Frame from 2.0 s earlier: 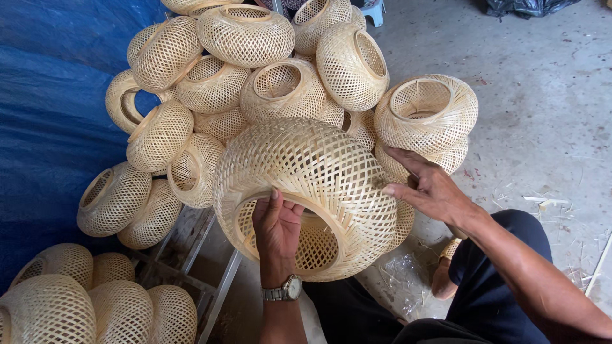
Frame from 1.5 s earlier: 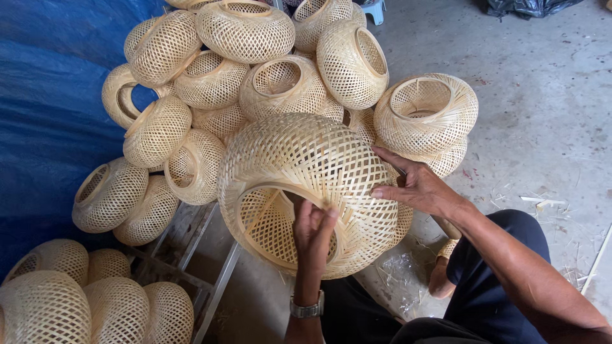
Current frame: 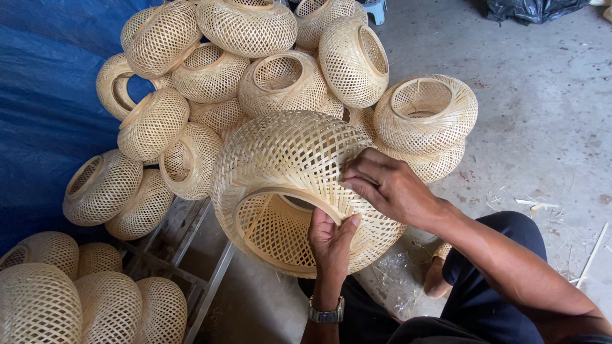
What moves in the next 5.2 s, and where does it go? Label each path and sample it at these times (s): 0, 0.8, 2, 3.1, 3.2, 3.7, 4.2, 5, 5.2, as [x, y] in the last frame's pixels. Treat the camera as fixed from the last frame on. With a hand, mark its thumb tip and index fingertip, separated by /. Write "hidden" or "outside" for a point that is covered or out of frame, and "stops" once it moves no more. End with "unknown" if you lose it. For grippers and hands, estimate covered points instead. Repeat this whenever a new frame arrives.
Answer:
knife with wooden handle: [394, 194] [391, 185] [398, 191] [419, 274] [432, 286] [428, 230] [422, 203] [434, 195] [442, 182]
left hand: [356, 216]/[341, 194] [351, 219]/[339, 199] [341, 206]/[327, 187] [330, 206]/[313, 190] [328, 204]/[312, 190] [333, 201]/[310, 186] stops
right hand: [346, 189]/[345, 178] [340, 190]/[344, 177] [353, 198]/[343, 183] [395, 231]/[372, 226] [410, 227]/[383, 238] [410, 225]/[390, 199] [367, 226]/[343, 183] [382, 205]/[336, 194] [379, 203]/[338, 191]

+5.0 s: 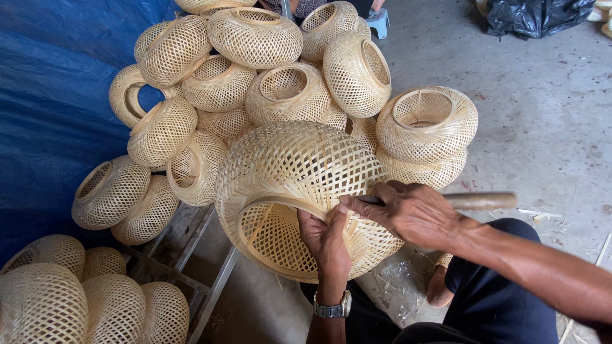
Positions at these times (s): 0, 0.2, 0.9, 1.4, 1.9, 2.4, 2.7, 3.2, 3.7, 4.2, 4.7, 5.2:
large woven bamboo lampshade: [306, 201] [307, 201] [306, 203] [309, 208] [308, 213] [309, 218] [310, 219] [312, 217] [309, 219] stops
knife with wooden handle: [435, 202] [443, 188] [483, 141] [437, 194] [414, 209] [406, 224] [400, 220] [400, 221] [393, 227] [396, 230] stops
left hand: [342, 205]/[319, 188] [341, 206]/[318, 189] [340, 218]/[314, 197] [334, 230]/[311, 209] [338, 243]/[316, 220] [317, 236]/[308, 220] [319, 236]/[306, 217] [320, 232]/[300, 217] [329, 244]/[321, 235] [334, 247]/[327, 234] [334, 254]/[323, 238] [334, 250]/[324, 240]
right hand: [384, 210]/[340, 199] [381, 209]/[341, 196] [412, 146]/[406, 101] [386, 196]/[378, 187] [359, 219]/[351, 206] [358, 234]/[346, 222] [365, 237]/[345, 222] [360, 237]/[344, 219] [351, 242]/[338, 224] [353, 246]/[337, 229] stops

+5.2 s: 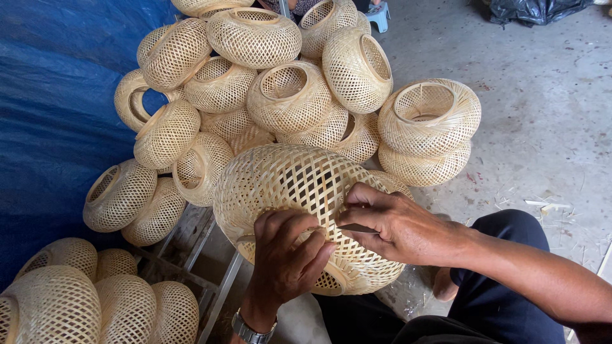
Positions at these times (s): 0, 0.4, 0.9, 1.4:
left hand: [334, 246]/[324, 236] [307, 236]/[298, 226] [322, 243]/[323, 236] [327, 245]/[328, 237]

